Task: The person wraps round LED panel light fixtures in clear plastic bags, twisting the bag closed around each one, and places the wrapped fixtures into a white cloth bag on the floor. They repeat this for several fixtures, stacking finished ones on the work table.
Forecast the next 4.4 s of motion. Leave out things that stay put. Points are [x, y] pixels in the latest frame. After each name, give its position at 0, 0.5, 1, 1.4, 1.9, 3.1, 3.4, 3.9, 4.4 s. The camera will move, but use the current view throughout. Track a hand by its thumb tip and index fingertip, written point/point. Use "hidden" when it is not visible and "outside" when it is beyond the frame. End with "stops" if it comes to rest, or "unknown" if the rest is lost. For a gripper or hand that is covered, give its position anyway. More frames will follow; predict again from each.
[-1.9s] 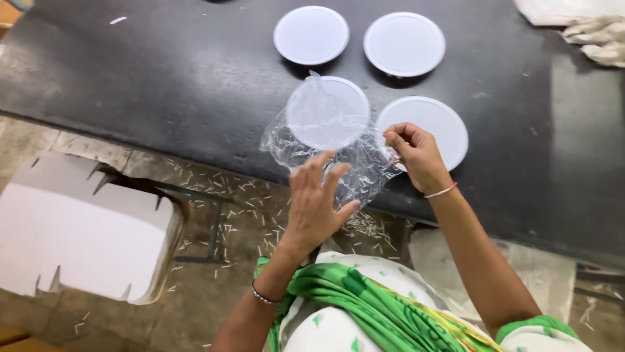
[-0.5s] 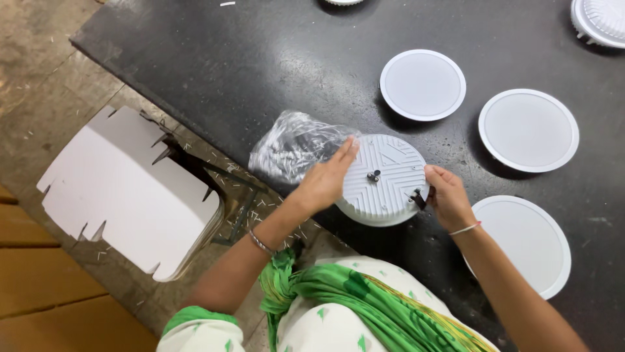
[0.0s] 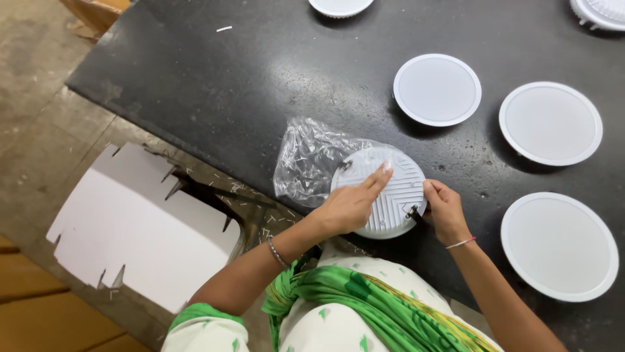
round white LED panel light: [379, 192] [363, 183] [357, 156] [326, 135] [316, 131] [364, 206] [365, 209] [365, 210] [375, 216]
clear plastic bag: [317, 161] [311, 143] [328, 128] [323, 129] [326, 141] [374, 197] [380, 206] [375, 207] [380, 210]
left hand: [363, 205]/[386, 166] [330, 186]/[365, 166] [333, 181]/[369, 156] [327, 185]/[362, 161] [314, 191]/[315, 144] [360, 171]/[357, 162] [371, 172]/[371, 160] [365, 173]/[366, 161] [384, 194]/[380, 180]
right hand: [424, 182]/[413, 185] [406, 188]/[399, 181] [401, 171]/[395, 164] [363, 152]/[354, 147] [355, 145]/[352, 139] [387, 183]/[371, 177] [381, 200]/[371, 187] [389, 203]/[370, 182] [378, 183]/[372, 176]

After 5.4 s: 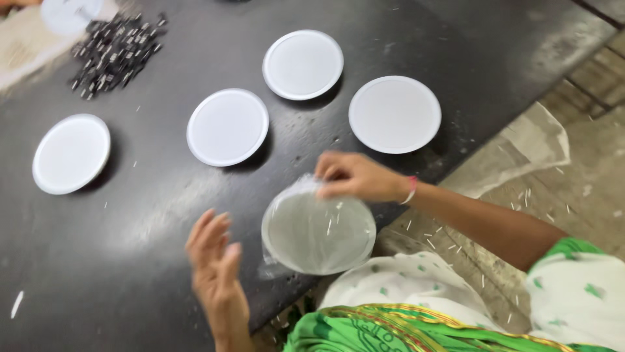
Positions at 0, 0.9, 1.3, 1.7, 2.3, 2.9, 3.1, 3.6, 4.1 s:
round white LED panel light: [318, 230] [416, 9] stops
clear plastic bag: [314, 225] [413, 10] stops
clear plastic bag: hidden hidden hidden hidden hidden [566, 120] outside [521, 77] [292, 206]
white cloth sack: [508, 156] [508, 156] [508, 156] [504, 178] outside [511, 148] stops
left hand: [236, 247]/[225, 222] [513, 170]/[509, 165] [498, 163]/[485, 151] [482, 168]/[474, 140] [599, 158]/[610, 120] [542, 150]/[529, 116] [586, 114]/[536, 90] [430, 114]/[420, 97] [234, 240]/[221, 229]
right hand: [321, 193]/[321, 180] [517, 28]/[505, 26] [489, 188]/[493, 181] [525, 209]/[526, 215] [533, 175]/[536, 181] [576, 118]/[576, 111] outside [548, 63]/[537, 39] [320, 150]/[305, 145]

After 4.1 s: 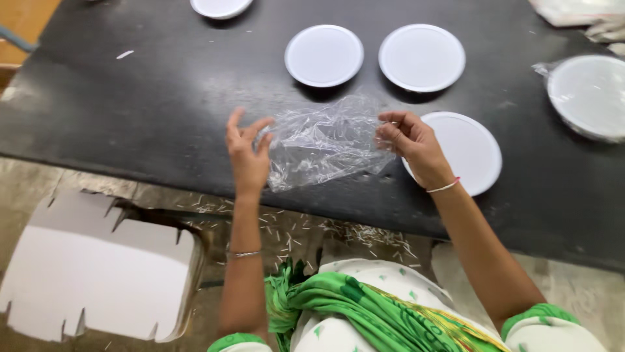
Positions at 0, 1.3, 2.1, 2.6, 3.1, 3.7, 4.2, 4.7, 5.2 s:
round white LED panel light: [457, 154] [457, 154] [457, 154] [457, 154] [457, 154] [458, 158] [450, 159] [403, 173] [393, 175]
clear plastic bag: [327, 144] [318, 154] [290, 156] [293, 149] [302, 156] [299, 146] [299, 146] [311, 145] [340, 137]
left hand: [273, 132]/[272, 117] [306, 170]/[293, 159] [208, 166]/[209, 165] [228, 167]/[224, 160] [307, 152]/[291, 125] [347, 186]/[340, 149] [347, 161]/[321, 136] [354, 143]/[344, 134] [408, 168]/[405, 144]
right hand: [387, 129]/[380, 117] [293, 135]/[288, 99] [313, 166]/[309, 137] [318, 152]/[313, 123] [314, 186]/[315, 150] [451, 212]/[450, 177] [510, 154]/[497, 154] [454, 172]/[437, 174] [438, 176]/[425, 179]

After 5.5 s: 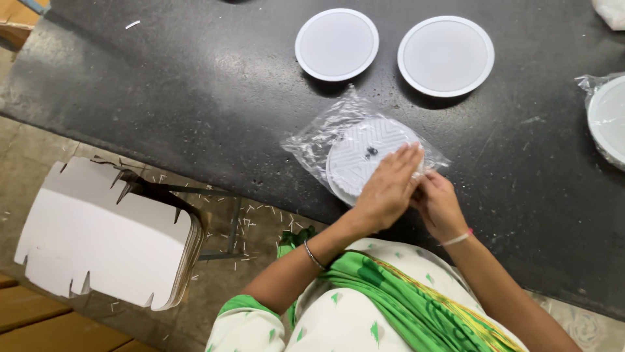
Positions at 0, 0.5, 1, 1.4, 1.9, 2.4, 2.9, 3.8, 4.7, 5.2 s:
round white LED panel light: [373, 161] [357, 144] [374, 183] [378, 198] [380, 204] [377, 204] [381, 204] outside outside outside
clear plastic bag: [352, 145] [357, 152] [372, 159] [375, 182] [381, 186] [377, 188] [382, 195] outside outside outside
white cloth sack: [581, 323] [581, 323] [581, 323] [581, 323] [581, 323] [581, 323] [581, 323] [581, 323] [537, 321] [491, 342]
left hand: [418, 178]/[420, 149] [352, 203]/[371, 165] [337, 130]/[351, 140] [356, 147]/[360, 150] [378, 147]/[371, 137] [384, 166]/[373, 129] [354, 173]/[380, 169] [346, 189]/[352, 166] [519, 323]/[527, 307] [507, 314]/[543, 313]
right hand: [419, 174]/[408, 169] [396, 158]/[390, 154] [442, 137]/[430, 131] [399, 174]/[386, 160] [389, 156]/[391, 171] [390, 159]/[387, 174] [392, 165]/[385, 172] [611, 159]/outside [503, 346]/[507, 349] outside

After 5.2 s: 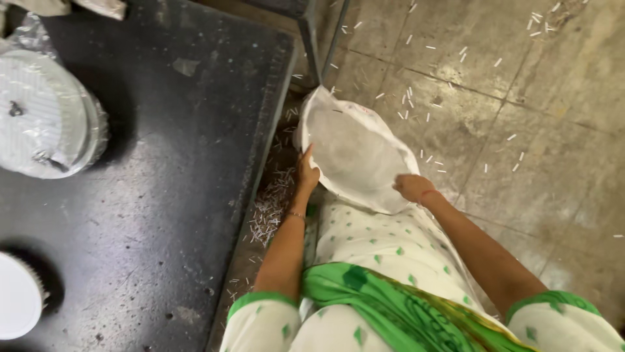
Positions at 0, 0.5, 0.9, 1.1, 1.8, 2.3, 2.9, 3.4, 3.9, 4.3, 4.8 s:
clear plastic bag: hidden hidden hidden [320, 118] outside outside outside outside outside outside outside
white cloth sack: [356, 152] [415, 156] [329, 120] [329, 120] [329, 120] hidden hidden hidden hidden hidden hidden
left hand: [317, 160]/[314, 129] [340, 189]/[324, 140] [318, 175]/[289, 144] [313, 191]/[286, 164] outside outside outside outside outside outside outside
right hand: [387, 184]/[393, 184] [371, 207]/[364, 197] [339, 148]/[342, 130] [368, 82]/[373, 72] [103, 261]/[114, 249] outside/[56, 350] outside outside outside outside outside

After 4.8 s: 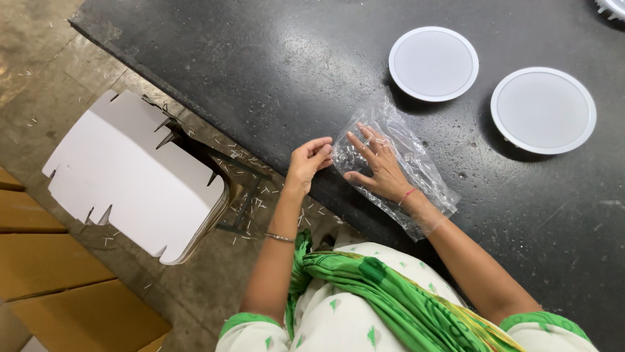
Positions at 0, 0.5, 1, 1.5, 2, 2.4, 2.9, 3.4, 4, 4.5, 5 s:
round white LED panel light: [434, 64] [434, 64] [434, 64] [434, 64] [434, 64] [434, 64] [446, 67] [450, 199] [415, 171] [410, 169] [400, 154]
clear plastic bag: [394, 164] [399, 164] [398, 159] [363, 160] [380, 149] [394, 123] [394, 123] [417, 131] [406, 107] [458, 148] [435, 161]
left hand: [329, 147]/[331, 141] [319, 140]/[323, 139] [323, 145]/[324, 145] [282, 141]/[279, 143] [370, 152]/[362, 124] [416, 216]/[405, 157] [390, 171]/[398, 145] [432, 167]/[431, 149] [418, 164]/[423, 141] [458, 199]/[466, 175] [376, 218]/[403, 174]
right hand: [344, 178]/[348, 135] [347, 176]/[356, 131] [349, 174]/[358, 130] [364, 153]/[377, 121] [409, 200]/[409, 169] [477, 98]/[465, 71] [498, 60]/[489, 54] [502, 185]/[488, 186] [453, 195]/[442, 186] [449, 196]/[442, 184] [436, 178]/[428, 170]

